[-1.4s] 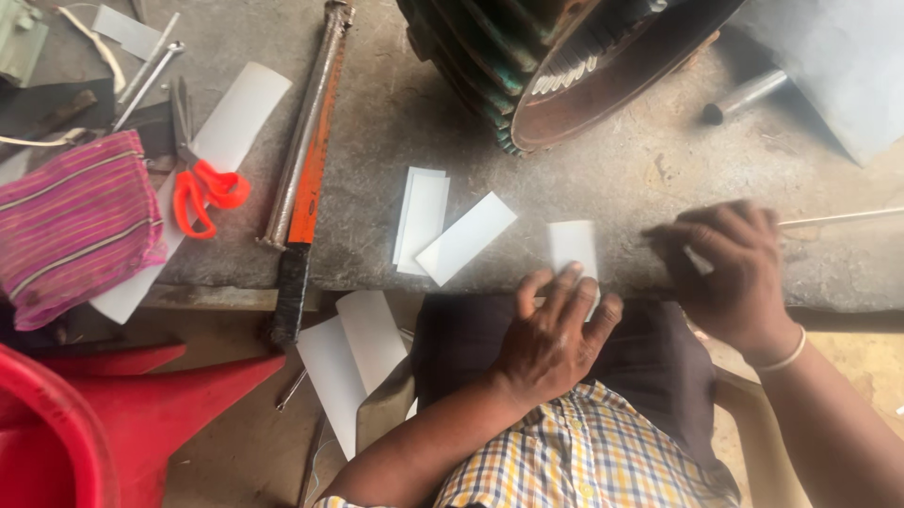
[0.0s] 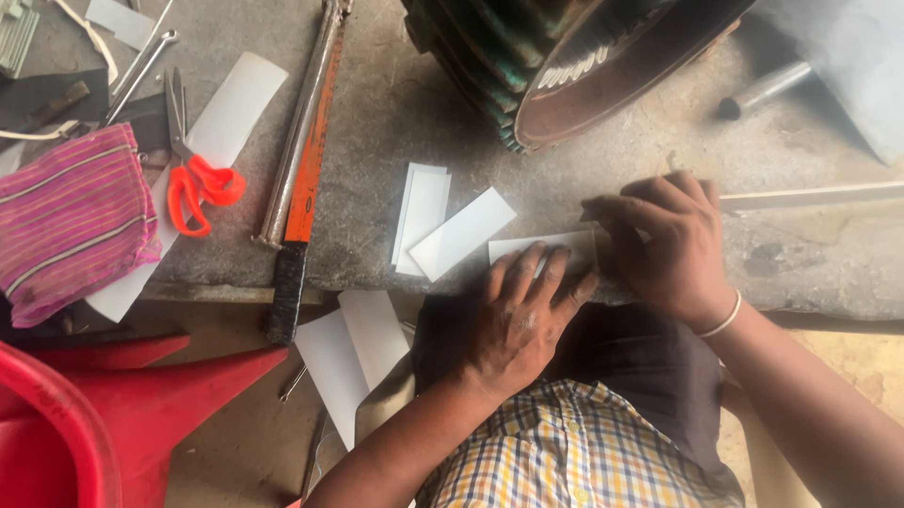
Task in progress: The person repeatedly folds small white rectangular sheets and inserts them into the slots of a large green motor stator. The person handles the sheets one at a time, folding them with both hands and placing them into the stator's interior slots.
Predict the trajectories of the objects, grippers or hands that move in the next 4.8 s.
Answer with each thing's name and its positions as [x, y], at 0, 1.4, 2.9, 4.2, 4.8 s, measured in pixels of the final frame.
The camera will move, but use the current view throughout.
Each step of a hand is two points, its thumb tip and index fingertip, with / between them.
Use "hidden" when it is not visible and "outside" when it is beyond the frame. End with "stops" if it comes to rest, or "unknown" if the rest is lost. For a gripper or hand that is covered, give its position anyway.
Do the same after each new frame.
small white rectangular sheet: [542, 254] [587, 323] hidden hidden hidden
small white rectangular sheet: [462, 234] [462, 234] [462, 234] [510, 254] [509, 268]
long steel ruler: [798, 198] [837, 213] stops
left hand: [561, 309]/[592, 272] [560, 339]/[560, 292] [559, 319]/[560, 289] [501, 304]/[513, 272] outside
right hand: [603, 228]/[590, 207] [565, 354]/[574, 293] [666, 24]/outside outside [687, 26]/[693, 28]

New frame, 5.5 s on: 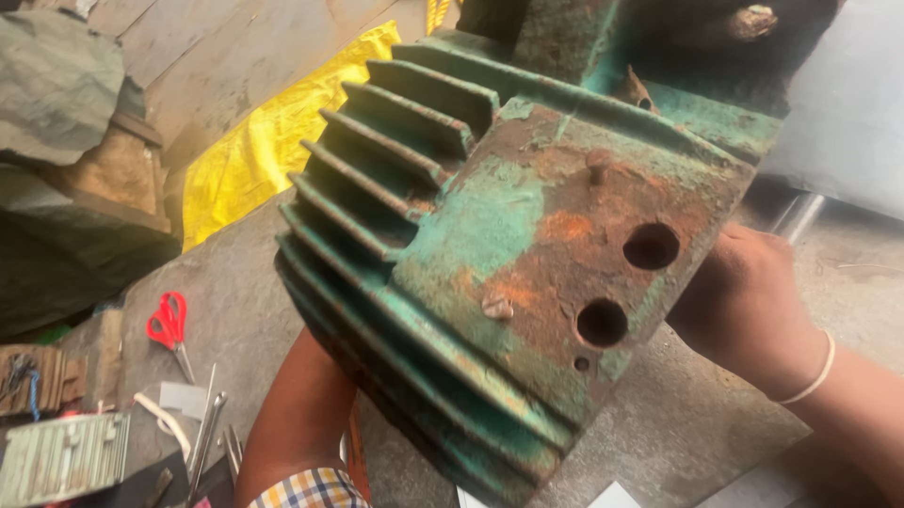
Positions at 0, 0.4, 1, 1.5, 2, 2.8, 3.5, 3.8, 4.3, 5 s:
small white rectangular sheet: [612, 500] [612, 500] [612, 500] [612, 500] [612, 500] [573, 504] outside outside outside outside
left hand: [413, 212]/[423, 207] [414, 224]/[424, 220] [412, 236]/[421, 230] [409, 227]/[415, 223] [409, 224]/[413, 220] outside outside outside outside outside
right hand: [653, 270]/[658, 250] [656, 274]/[665, 256] [652, 268]/[673, 263] [646, 258]/[654, 249] [659, 263]/[651, 245] outside outside outside outside outside

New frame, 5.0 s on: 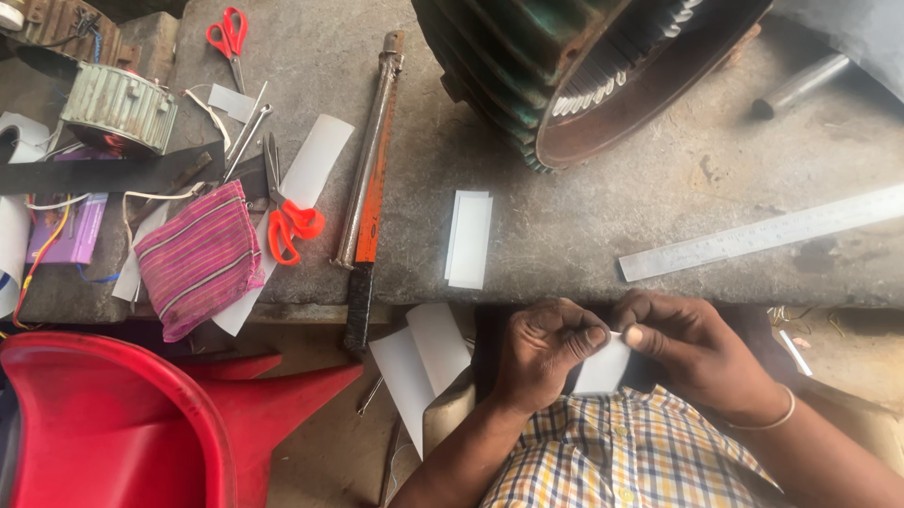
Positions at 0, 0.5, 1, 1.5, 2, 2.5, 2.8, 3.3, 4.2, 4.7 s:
small white rectangular sheet: [603, 364] [603, 379] [599, 380] [605, 383] [602, 385] [579, 365] [649, 313] [622, 375] [635, 382] [616, 356]
left hand: [601, 336]/[601, 338] [591, 338]/[597, 336] [589, 339]/[594, 341] [598, 350]/[598, 354] [604, 368]/[598, 372] [550, 325]/[550, 321] [570, 336]/[564, 316] [611, 330]/[604, 311] [624, 335]/[621, 325] [617, 331]/[616, 327]
right hand: [630, 333]/[619, 343] [629, 336]/[613, 343] [620, 341]/[612, 348] [622, 342]/[613, 343] [615, 347]/[604, 342] [605, 370]/[597, 358] [674, 283]/[692, 242] [647, 342]/[633, 330] [647, 328]/[640, 322] [640, 326]/[638, 324]

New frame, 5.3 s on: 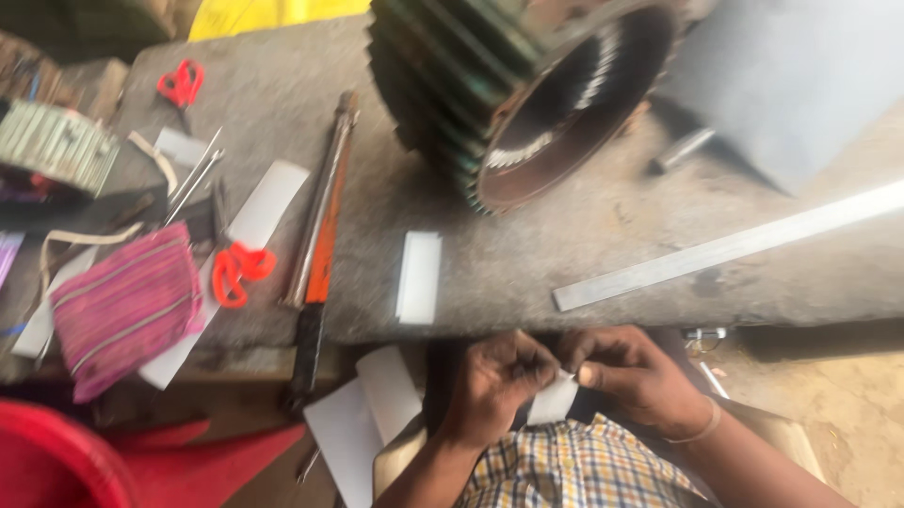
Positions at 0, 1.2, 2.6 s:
small white rectangular sheet: [554, 399] [500, 303] [521, 294]
long steel ruler: [749, 246] [755, 243] [725, 243]
left hand: [557, 375]/[554, 378] [557, 343]/[545, 310] [548, 335]/[542, 300]
right hand: [575, 376]/[571, 381] [614, 292]/[615, 280] [599, 320]/[586, 302]

